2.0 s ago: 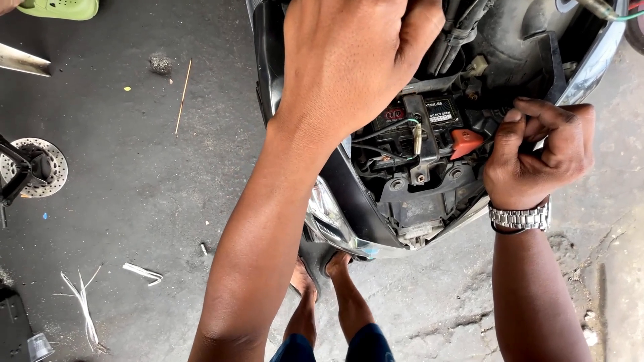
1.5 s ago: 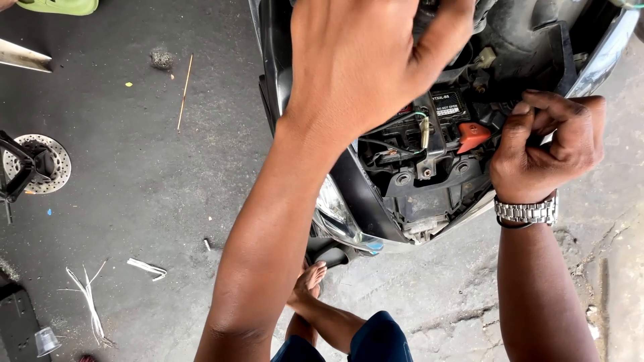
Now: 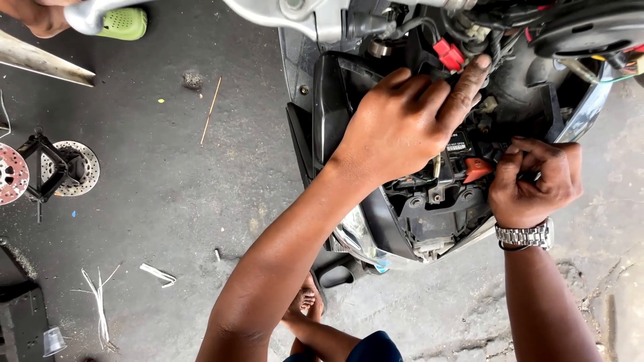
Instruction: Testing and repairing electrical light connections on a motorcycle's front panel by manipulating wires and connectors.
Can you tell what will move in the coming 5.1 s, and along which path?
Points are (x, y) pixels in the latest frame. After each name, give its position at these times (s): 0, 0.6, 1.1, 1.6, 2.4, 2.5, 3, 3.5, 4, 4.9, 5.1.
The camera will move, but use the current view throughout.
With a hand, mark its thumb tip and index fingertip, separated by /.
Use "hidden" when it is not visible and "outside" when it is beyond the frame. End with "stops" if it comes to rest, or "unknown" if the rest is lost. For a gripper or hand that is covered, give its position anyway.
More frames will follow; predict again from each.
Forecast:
black wire bundle with small red connector: (465, 52) (471, 50) (507, 31) (510, 30) hidden hidden hidden hidden (509, 8) hidden hidden
left hand: (471, 93)/(484, 58) (478, 102)/(486, 59) (506, 83)/(490, 64) (505, 84)/(499, 52) (483, 102)/(456, 75) (486, 102)/(459, 73) (491, 68)/(466, 80) (565, 102)/(535, 66) (592, 90)/(581, 34) (525, 106)/(520, 67) (499, 118)/(500, 88)
right hand: (521, 147)/(515, 143) (520, 151)/(516, 144) (516, 151)/(511, 144) (508, 156)/(502, 152) (516, 161)/(508, 161) (518, 159)/(508, 159) (519, 158)/(513, 156) (520, 166)/(513, 165) (509, 167)/(509, 163) (616, 93)/(631, 35) (600, 97)/(610, 55)

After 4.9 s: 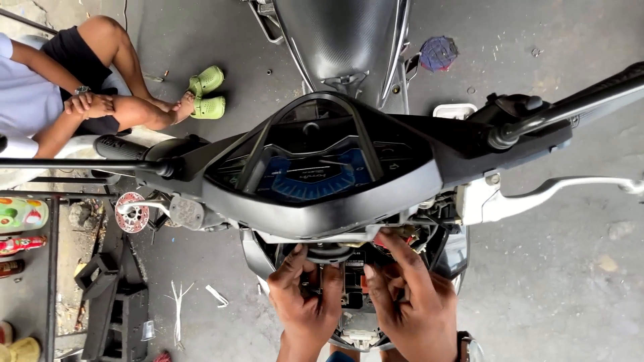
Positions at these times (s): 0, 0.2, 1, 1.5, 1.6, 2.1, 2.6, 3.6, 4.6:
left hand: (328, 267)/(303, 250) (325, 267)/(300, 257) (329, 264)/(302, 260) (336, 265)/(304, 246) (336, 265)/(305, 246) (339, 266)/(304, 247) (339, 267)/(302, 252) (338, 266)/(308, 234) (339, 266)/(314, 242)
right hand: (370, 274)/(385, 234) (376, 270)/(379, 243) (369, 254)/(375, 243) (371, 266)/(384, 240) (372, 271)/(390, 240) (401, 264)/(431, 228) (428, 292)/(421, 228) (401, 281)/(430, 226) (436, 251)/(431, 227)

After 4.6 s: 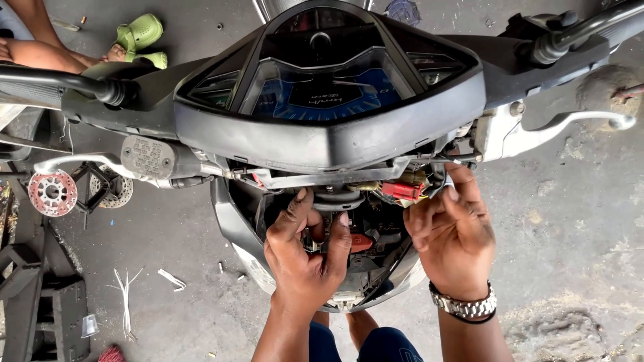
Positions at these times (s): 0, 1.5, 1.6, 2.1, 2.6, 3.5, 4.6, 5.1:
left hand: (342, 219)/(314, 193) (344, 235)/(314, 219) (389, 256)/(375, 249) (530, 205)/(449, 136) (517, 204)/(469, 123) (331, 232)/(313, 202) (294, 215)/(280, 209) (287, 189)/(278, 185)
right hand: (448, 195)/(443, 170) (433, 172)/(437, 177) (430, 170)/(430, 182) (459, 180)/(436, 170) (453, 185)/(445, 195) (396, 242)/(415, 227) (401, 207)/(421, 196) (400, 210)/(420, 192)

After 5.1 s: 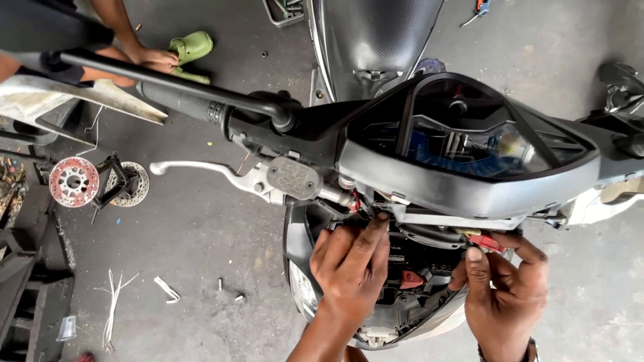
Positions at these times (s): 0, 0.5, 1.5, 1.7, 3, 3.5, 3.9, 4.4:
black wire bundle with small red connector: (366, 205) hidden hidden hidden (352, 212) (367, 225) (372, 236) (370, 239)
left hand: (381, 221)/(383, 216) (390, 229)/(384, 227) (382, 225)/(380, 220) (384, 227)/(384, 221) (369, 239)/(376, 233) (373, 229)/(361, 263) (382, 236)/(357, 255) (367, 237)/(356, 260)
right hand: (474, 255)/(494, 241) (479, 248)/(497, 233) (481, 249)/(492, 227) (482, 251)/(489, 228) unknown

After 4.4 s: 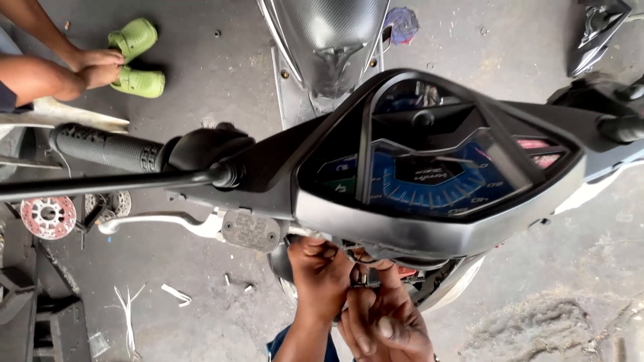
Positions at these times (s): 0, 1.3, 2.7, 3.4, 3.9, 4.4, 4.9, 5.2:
black wire bundle with small red connector: (354, 251) hidden hidden hidden hidden (350, 232) stops
left hand: (352, 244)/(344, 273) (331, 227)/(341, 239) (349, 225)/(355, 221) (379, 249)/(373, 246) (407, 239)/(396, 246) (399, 237)/(393, 230) (390, 235)/(391, 231) (387, 233)/(392, 229)
right hand: (381, 323)/(366, 259) (437, 295)/(436, 291) (427, 291)/(427, 287) (431, 292)/(427, 288) (427, 296)/(425, 288) (425, 285)/(425, 284) (426, 286)/(423, 285) (425, 282)/(418, 284)

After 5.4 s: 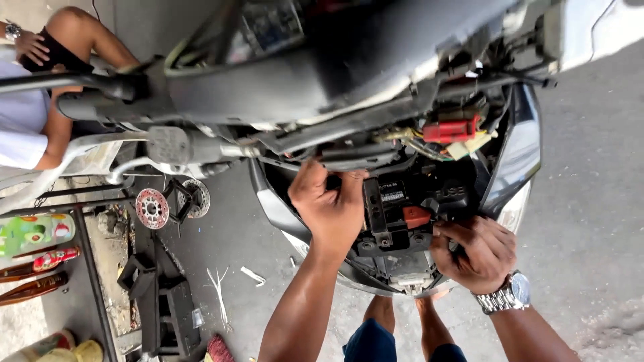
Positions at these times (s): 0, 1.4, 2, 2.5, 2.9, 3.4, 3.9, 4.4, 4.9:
black wire bundle with small red connector: hidden (292, 150) (312, 146) (294, 146) (297, 149) (304, 145) (305, 144) (288, 146) hidden
left hand: (358, 158)/(358, 161) (309, 179)/(293, 177) (317, 161)/(321, 167) (289, 169)/(307, 157) (314, 162)/(307, 166) (316, 154)/(310, 154) (319, 164)/(306, 171) (309, 151)/(280, 157) (285, 148)/(280, 149)
right hand: (443, 227)/(437, 228) (428, 187)/(476, 139) (419, 186)/(464, 140) (411, 191)/(458, 147) (412, 191)/(458, 146) (417, 193)/(463, 141) (409, 191)/(454, 138) (405, 186)/(446, 132) (456, 176)/(514, 132)

